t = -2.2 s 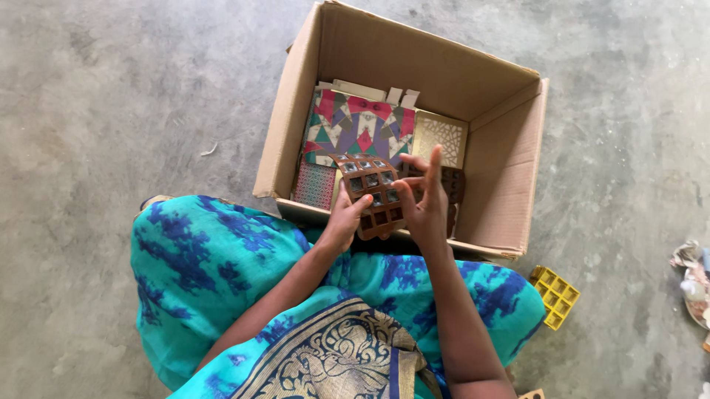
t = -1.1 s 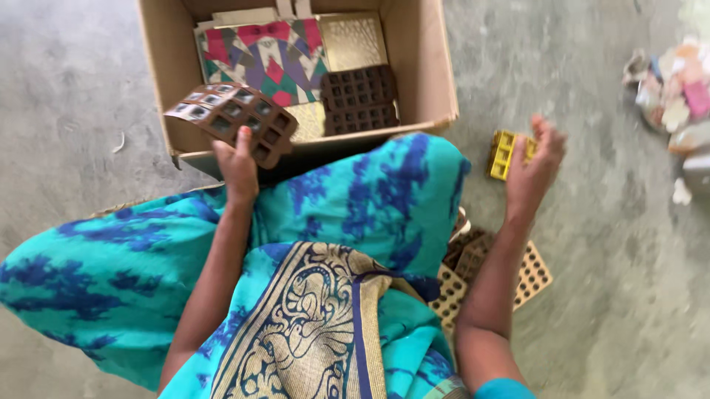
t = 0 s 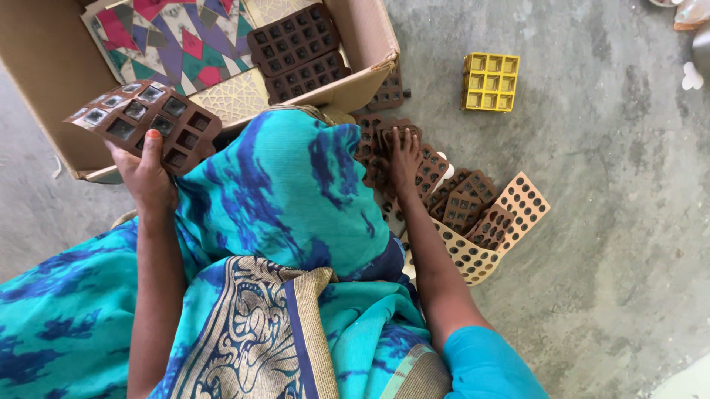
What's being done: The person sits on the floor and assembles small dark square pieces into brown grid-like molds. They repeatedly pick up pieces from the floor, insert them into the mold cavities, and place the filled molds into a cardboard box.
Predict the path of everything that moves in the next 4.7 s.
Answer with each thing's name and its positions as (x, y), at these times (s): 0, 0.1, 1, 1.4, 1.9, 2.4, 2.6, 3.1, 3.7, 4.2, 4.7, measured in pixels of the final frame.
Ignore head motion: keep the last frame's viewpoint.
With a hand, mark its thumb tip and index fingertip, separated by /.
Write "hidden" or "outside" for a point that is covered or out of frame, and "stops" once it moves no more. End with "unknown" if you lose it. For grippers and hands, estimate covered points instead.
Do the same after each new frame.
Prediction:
brown silicone grid mold: (150, 122) (152, 122) (160, 123) (156, 115) (173, 119) (156, 93) (129, 99) (78, 102) (80, 104) (64, 101) (82, 105)
brown silicone grid mold: (427, 172) (427, 172) (429, 135) (429, 143) hidden hidden hidden hidden hidden hidden hidden
small dark square piece: hidden hidden hidden hidden hidden outside (38, 93) (75, 136) (85, 136) (139, 131) hidden
left hand: (156, 131)/(113, 110) (157, 131)/(111, 109) (164, 130)/(128, 107) (162, 124)/(129, 101) (177, 126)/(141, 101) (143, 107)/(123, 83) (119, 113)/(107, 86) (80, 126)/(69, 107) (83, 127)/(68, 110) (97, 127)/(67, 113) (116, 126)/(82, 108)
right hand: (381, 157)/(393, 130) (395, 144)/(402, 126) (448, 135)/(448, 126) (384, 85)/(393, 67) (395, 77)/(405, 66) outside (57, 92)/(24, 81) (95, 148)/(81, 136) (99, 152)/(93, 141) (99, 119)/(87, 78) (103, 139)/(57, 53)

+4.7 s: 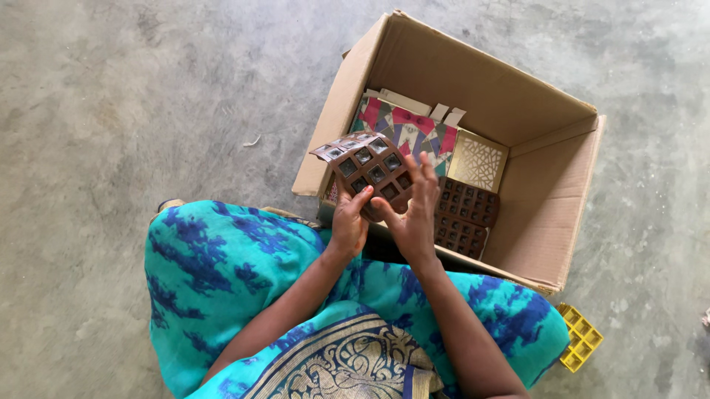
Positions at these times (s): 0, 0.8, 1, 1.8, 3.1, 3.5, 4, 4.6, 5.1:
brown silicone grid mold: (369, 170) (393, 193) (393, 192) (385, 206) (372, 204) (372, 203) (374, 201) (365, 192) (379, 186)
small dark square piece: hidden hidden hidden hidden hidden hidden hidden (550, 287) (384, 219)
left hand: (368, 188)/(345, 157) (391, 197)/(386, 175) (391, 203)/(387, 178) (381, 215)/(380, 188) (366, 215)/(364, 190) (365, 213)/(364, 188) (367, 210)/(368, 187) (364, 209)/(360, 172) (369, 203)/(363, 168)
right hand: (372, 200)/(412, 156) (400, 201)/(441, 150) (560, 227)/(605, 212) (477, 327)/(478, 333) (482, 337)/(495, 339) (489, 330)/(493, 339) (494, 302)/(509, 303) (541, 271)/(556, 270) (379, 227)/(377, 207)

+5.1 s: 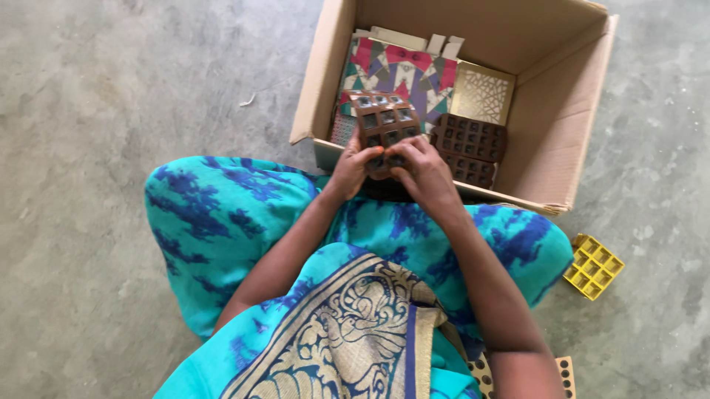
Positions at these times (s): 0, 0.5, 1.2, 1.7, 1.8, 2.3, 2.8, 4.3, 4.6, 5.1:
brown silicone grid mold: (387, 130) (381, 126) (393, 130) (381, 142) (379, 143) (371, 146) (373, 148) stops
brown silicone grid mold: hidden hidden hidden hidden hidden (517, 293) (525, 281) (524, 314) stops
small dark square piece: (395, 160) (392, 158) (390, 166) (389, 172) (386, 170) (378, 173) stops
left hand: (379, 151)/(370, 115) (381, 151)/(372, 113) (386, 155)/(379, 112) (376, 166)/(376, 122) (372, 163)/(368, 120) (366, 167)/(366, 126) (368, 167)/(369, 130) stops
right hand: (390, 169)/(386, 148) (387, 170)/(389, 150) (398, 163)/(414, 115) (558, 259)/(564, 256) (530, 285)/(537, 277) (516, 279)/(520, 281) (514, 277)/(529, 277) (504, 281)/(511, 287) (490, 279)/(499, 286) (490, 278)/(494, 284)

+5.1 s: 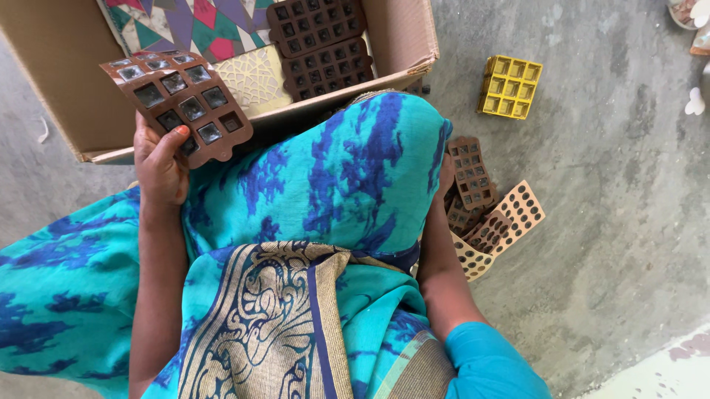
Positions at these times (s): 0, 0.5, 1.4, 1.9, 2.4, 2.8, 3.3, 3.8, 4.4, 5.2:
brown silicone grid mold: (181, 105) (180, 102) (181, 102) (181, 103) (180, 98) (183, 100) (194, 94) (114, 81) (101, 77) (89, 84)
brown silicone grid mold: (470, 173) (470, 160) (455, 156) (446, 154) (446, 156) hidden hidden hidden hidden hidden
small dark square piece: (209, 133) (208, 129) (206, 127) (206, 129) (205, 126) (208, 123) (214, 119) (164, 124) (148, 116) (153, 122)
small dark square piece: hidden hidden hidden hidden hidden hidden (483, 127) (107, 129) (106, 116) (169, 107)
left hand: (187, 130)/(161, 84) (185, 127)/(160, 81) (182, 125)/(161, 83) (181, 126)/(161, 84) (181, 123)/(159, 78) (185, 120)/(164, 75) (191, 119)/(163, 69) (127, 121)/(98, 79) (111, 118)/(86, 72) (116, 123)/(86, 71)
right hand: (427, 155)/(434, 159) (454, 179)/(465, 163) (448, 151)/(441, 154) (448, 164)/(452, 168) (422, 175)/(436, 165) (442, 166)/(453, 161) (478, 115)/(490, 116) (118, 132)/(102, 115) (125, 127)/(110, 117) (129, 85)/(134, 55)

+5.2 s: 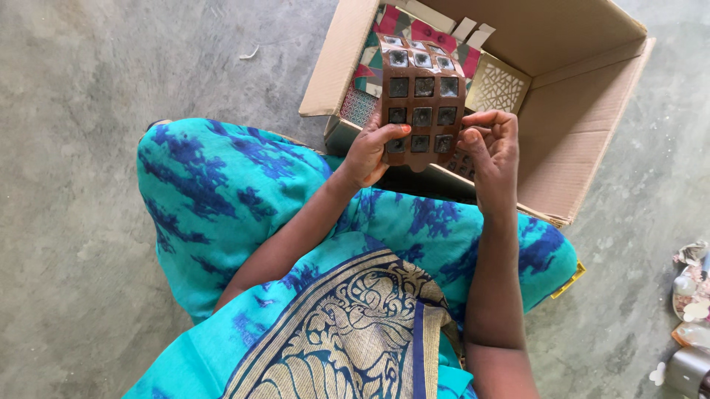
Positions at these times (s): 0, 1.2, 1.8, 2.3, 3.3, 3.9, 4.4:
brown silicone grid mold: (422, 102) (442, 123) (464, 153) (477, 111) (468, 125) (474, 122) (450, 170)
left hand: (406, 129)/(406, 86) (418, 155)/(425, 105) (422, 180)/(446, 135) (390, 85)/(423, 83) (427, 77)/(435, 78) (430, 83)/(436, 83) (431, 89)/(437, 88)
right hand: (467, 129)/(478, 115) (448, 136)/(453, 104) (509, 110)/(508, 86) (524, 109)/(534, 92) (490, 132)/(497, 121) (495, 127)/(491, 114) (474, 179)/(473, 182)

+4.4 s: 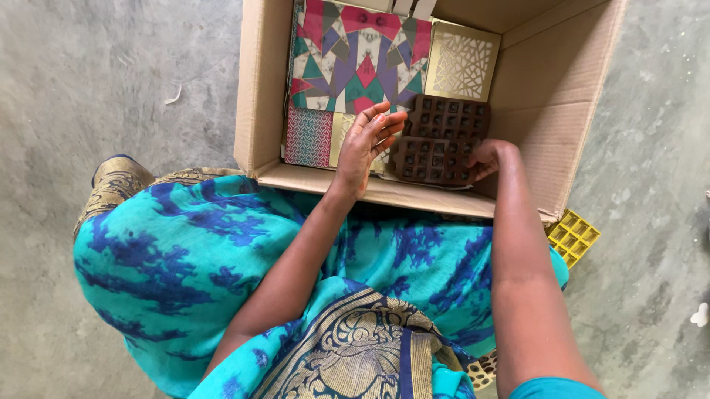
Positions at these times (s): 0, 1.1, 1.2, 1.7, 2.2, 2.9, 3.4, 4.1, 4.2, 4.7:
brown silicone grid mold: hidden hidden hidden hidden hidden (483, 262) (495, 283) (600, 315) (583, 317) (555, 303)
left hand: (379, 116)/(388, 106) (382, 116)/(390, 105) (381, 117)/(389, 107) (393, 125)/(406, 123) (397, 157)/(399, 164) (379, 172)/(383, 168) (379, 176)/(385, 170) (499, 304)/(503, 279) (546, 330)/(540, 301) (541, 310)/(544, 293)
right hand: (466, 162)/(466, 165) (437, 164)/(418, 154) (436, 163)/(417, 152) (445, 117)/(433, 92) (528, 285)/(537, 275) (452, 263)/(472, 256) (511, 293)/(513, 280) (598, 332)/(615, 319) (584, 333)/(603, 317) (532, 331)/(553, 330)

